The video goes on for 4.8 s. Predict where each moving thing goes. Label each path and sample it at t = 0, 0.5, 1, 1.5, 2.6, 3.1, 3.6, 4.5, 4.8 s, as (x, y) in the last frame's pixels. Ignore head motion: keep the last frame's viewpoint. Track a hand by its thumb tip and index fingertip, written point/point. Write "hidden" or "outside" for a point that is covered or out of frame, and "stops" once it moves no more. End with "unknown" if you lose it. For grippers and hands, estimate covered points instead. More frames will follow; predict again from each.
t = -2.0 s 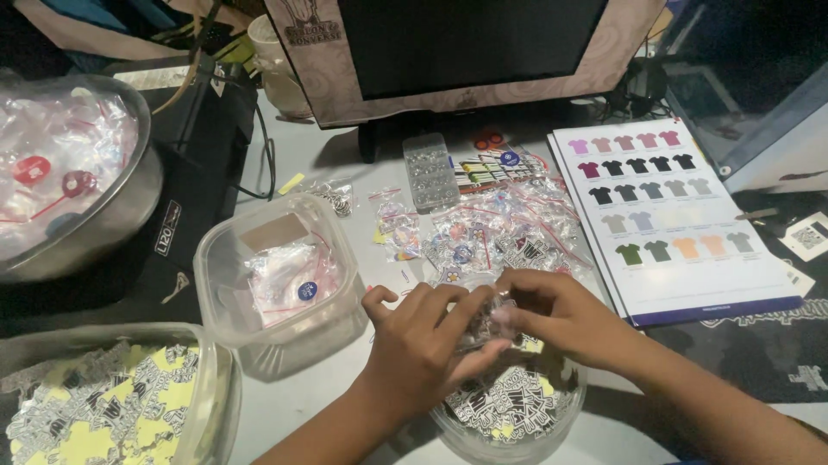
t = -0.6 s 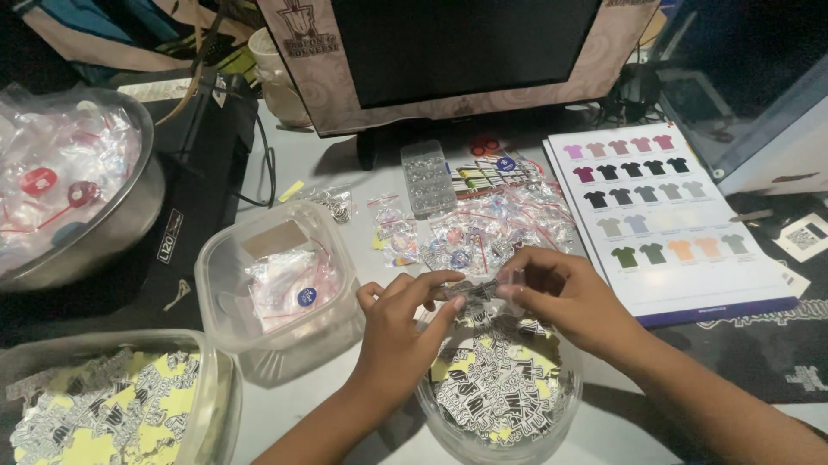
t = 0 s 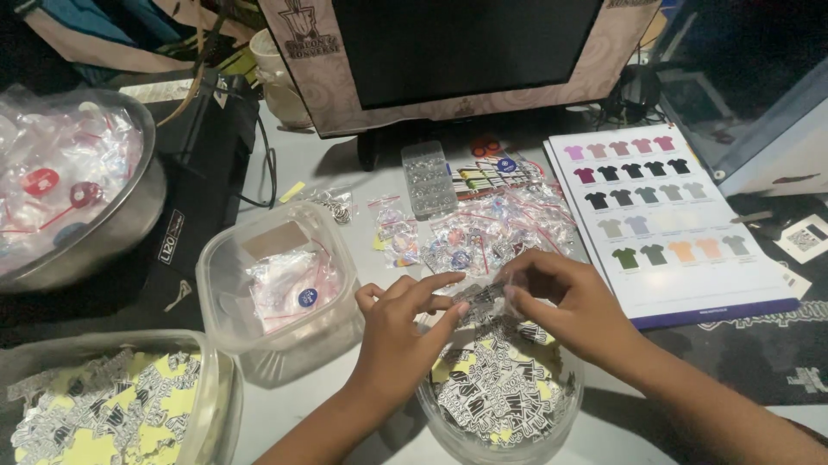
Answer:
small clear zip bag with stickers: (481, 304) (488, 308) (483, 302) (478, 288) (548, 243) hidden hidden hidden hidden
left hand: (466, 309)/(466, 282) (467, 309)/(464, 280) (466, 309)/(466, 281) (458, 299)/(455, 285) (441, 305)/(445, 290) (325, 345)/(313, 328) (292, 254)/(291, 247) (241, 294)/(243, 276) (237, 265)/(244, 259)
right hand: (506, 291)/(501, 287) (499, 306)/(502, 303) (500, 300)/(503, 298) (530, 252)/(503, 266) (544, 234)/(546, 240) (547, 232)/(547, 228) (546, 253)/(536, 244) (539, 255)/(530, 250) (539, 254)/(530, 250)

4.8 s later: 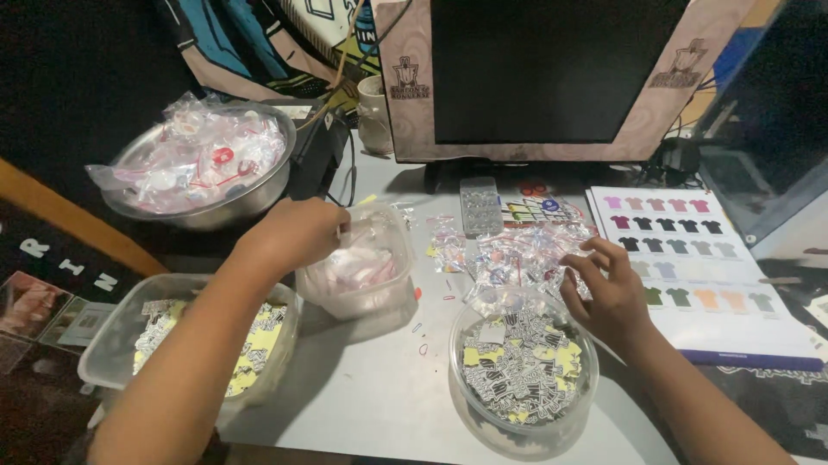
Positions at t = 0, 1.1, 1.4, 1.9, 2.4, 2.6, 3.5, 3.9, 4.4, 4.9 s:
small clear zip bag with blue round badge: hidden (534, 270) (515, 276) (509, 276) (510, 279) (511, 280) (506, 278) (506, 278) (509, 280) (516, 291)
left hand: (334, 236)/(337, 235) (522, 271)/(522, 268) (522, 287)/(516, 251) (531, 295)/(520, 253) (525, 297)/(523, 256) (527, 296)/(526, 256) (526, 295)/(520, 262) (524, 293)/(522, 262) (527, 300)/(525, 263) (538, 315)/(532, 278)
right hand: (573, 269)/(565, 263) (544, 278)/(547, 275) (538, 283)/(545, 283) (540, 286)/(547, 291) (542, 285)/(546, 287) (542, 280)/(537, 279) (519, 324)/(517, 307) (519, 334)/(519, 313) (564, 273)/(568, 264) (542, 289)/(550, 280)

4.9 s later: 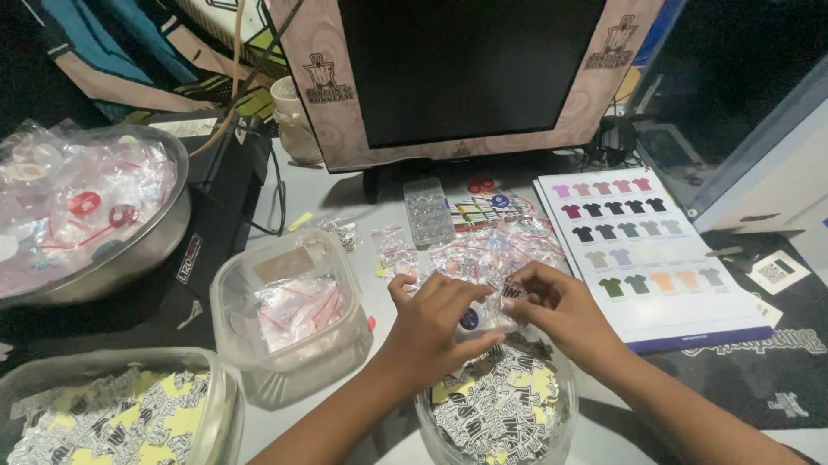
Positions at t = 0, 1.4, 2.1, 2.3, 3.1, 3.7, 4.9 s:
small clear zip bag with blue round badge: (475, 318) (486, 322) (481, 322) (486, 330) (469, 343) (470, 346) (446, 320)
black-and-white logo sticker: (510, 294) (505, 305) (498, 307) hidden hidden hidden hidden
left hand: (502, 342)/(490, 298) (509, 334)/(490, 292) (506, 336)/(490, 294) (509, 348)/(498, 300) (492, 360)/(479, 316) (495, 361)/(489, 322) (477, 333)/(461, 291)
right hand: (503, 307)/(509, 295) (497, 316)/(493, 311) (502, 311)/(502, 306) (501, 321)/(498, 319) (474, 340)/(475, 337) (479, 344)/(484, 342) (470, 369)/(479, 371)

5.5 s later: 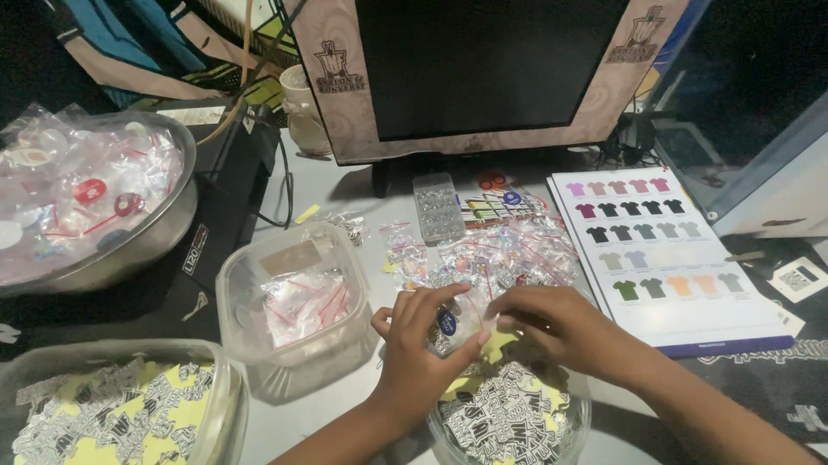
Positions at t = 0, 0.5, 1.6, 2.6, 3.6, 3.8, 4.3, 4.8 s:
small clear zip bag with blue round badge: (455, 322) (460, 325) (464, 328) (467, 332) (476, 340) (483, 340) (481, 326) (481, 332)
black-and-white logo sticker: (499, 338) (500, 299) (492, 303) (492, 312) hidden hidden hidden hidden
left hand: (486, 339)/(470, 293) (492, 344)/(476, 299) (494, 349)/(479, 301) (495, 351)/(484, 302) (503, 359)/(494, 314) (501, 361)/(496, 315) (466, 329)/(474, 305) (473, 331)/(476, 310)
right hand: (503, 327)/(489, 320) (511, 307)/(501, 296) (501, 316)/(501, 304) (500, 320)/(509, 294) (489, 339)/(487, 333) (493, 342)/(494, 332) (494, 324)/(493, 320) (495, 335)/(498, 330)

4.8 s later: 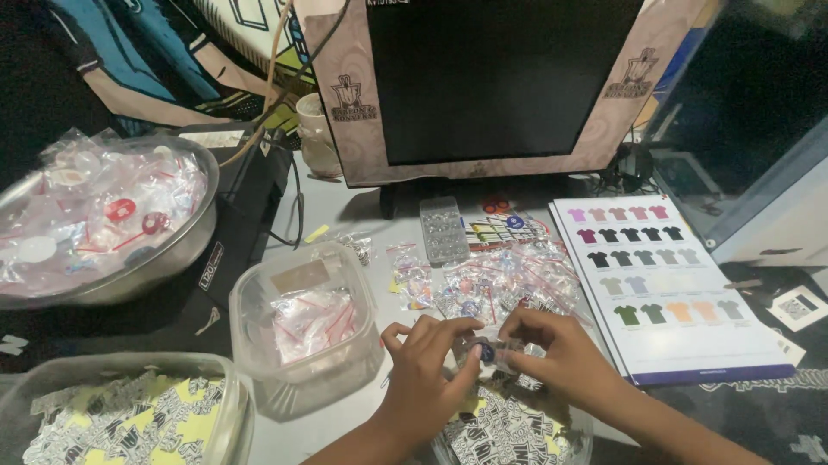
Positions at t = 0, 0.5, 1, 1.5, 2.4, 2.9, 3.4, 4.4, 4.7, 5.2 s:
small clear zip bag with blue round badge: (486, 353) (490, 354) (489, 359) (489, 353) (487, 346) (489, 344) (490, 342) (497, 338) (499, 343) (491, 328)
left hand: (478, 351)/(482, 331) (481, 352)/(481, 333) (486, 357)/(481, 333) (480, 352)/(477, 332) (471, 343)/(469, 324) (470, 338)/(466, 323) (471, 336)/(466, 320) (478, 344)/(471, 318) (479, 348)/(473, 334) (464, 335)/(459, 316)
right hand: (500, 355)/(503, 351) (503, 361)/(491, 344) (495, 364)/(500, 354) (506, 346)/(498, 347) (500, 349)/(492, 343) (505, 342)/(493, 342) (508, 337)/(495, 334) (512, 337)/(507, 331) (506, 339)/(507, 338) (510, 319)/(502, 327)

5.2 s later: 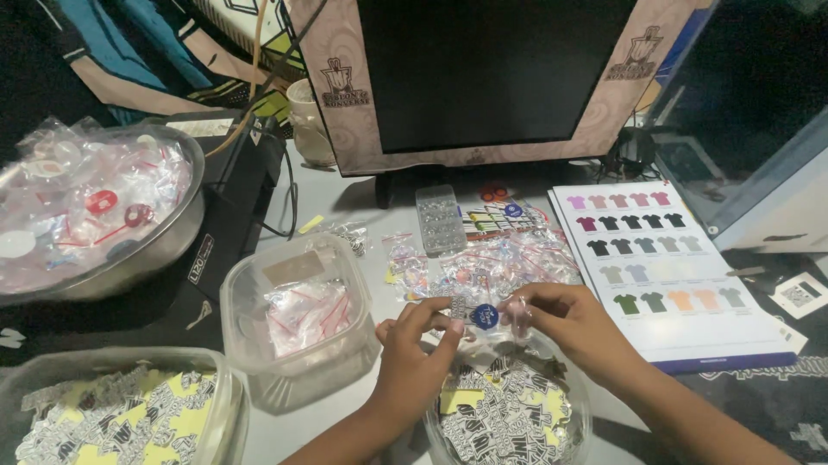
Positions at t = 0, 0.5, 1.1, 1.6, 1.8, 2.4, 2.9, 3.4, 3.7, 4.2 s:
small clear zip bag with blue round badge: (488, 318) (484, 343) (457, 327) (456, 325) (458, 326) (469, 331) (477, 337) (481, 341) (484, 339) (491, 346)
black-and-white logo sticker: hidden hidden hidden (511, 300) (505, 297) (508, 317) (499, 330) (495, 338) hidden hidden
left hand: (460, 325)/(455, 306) (504, 372)/(499, 321) (481, 345)/(466, 304) (482, 346)/(467, 301) (483, 347)/(470, 304) (484, 352)/(480, 314) (483, 354)/(485, 318) (485, 358)/(491, 323) (487, 357)/(493, 319) (496, 370)/(502, 329)
right hand: (506, 309)/(499, 317) (500, 342)/(496, 324) (490, 378)/(507, 378) (532, 299)/(529, 317) (514, 315)/(521, 288) (506, 328)/(511, 327) (496, 340)/(504, 350) (500, 346)/(508, 349) (499, 340)/(495, 329) (505, 345)/(505, 343)

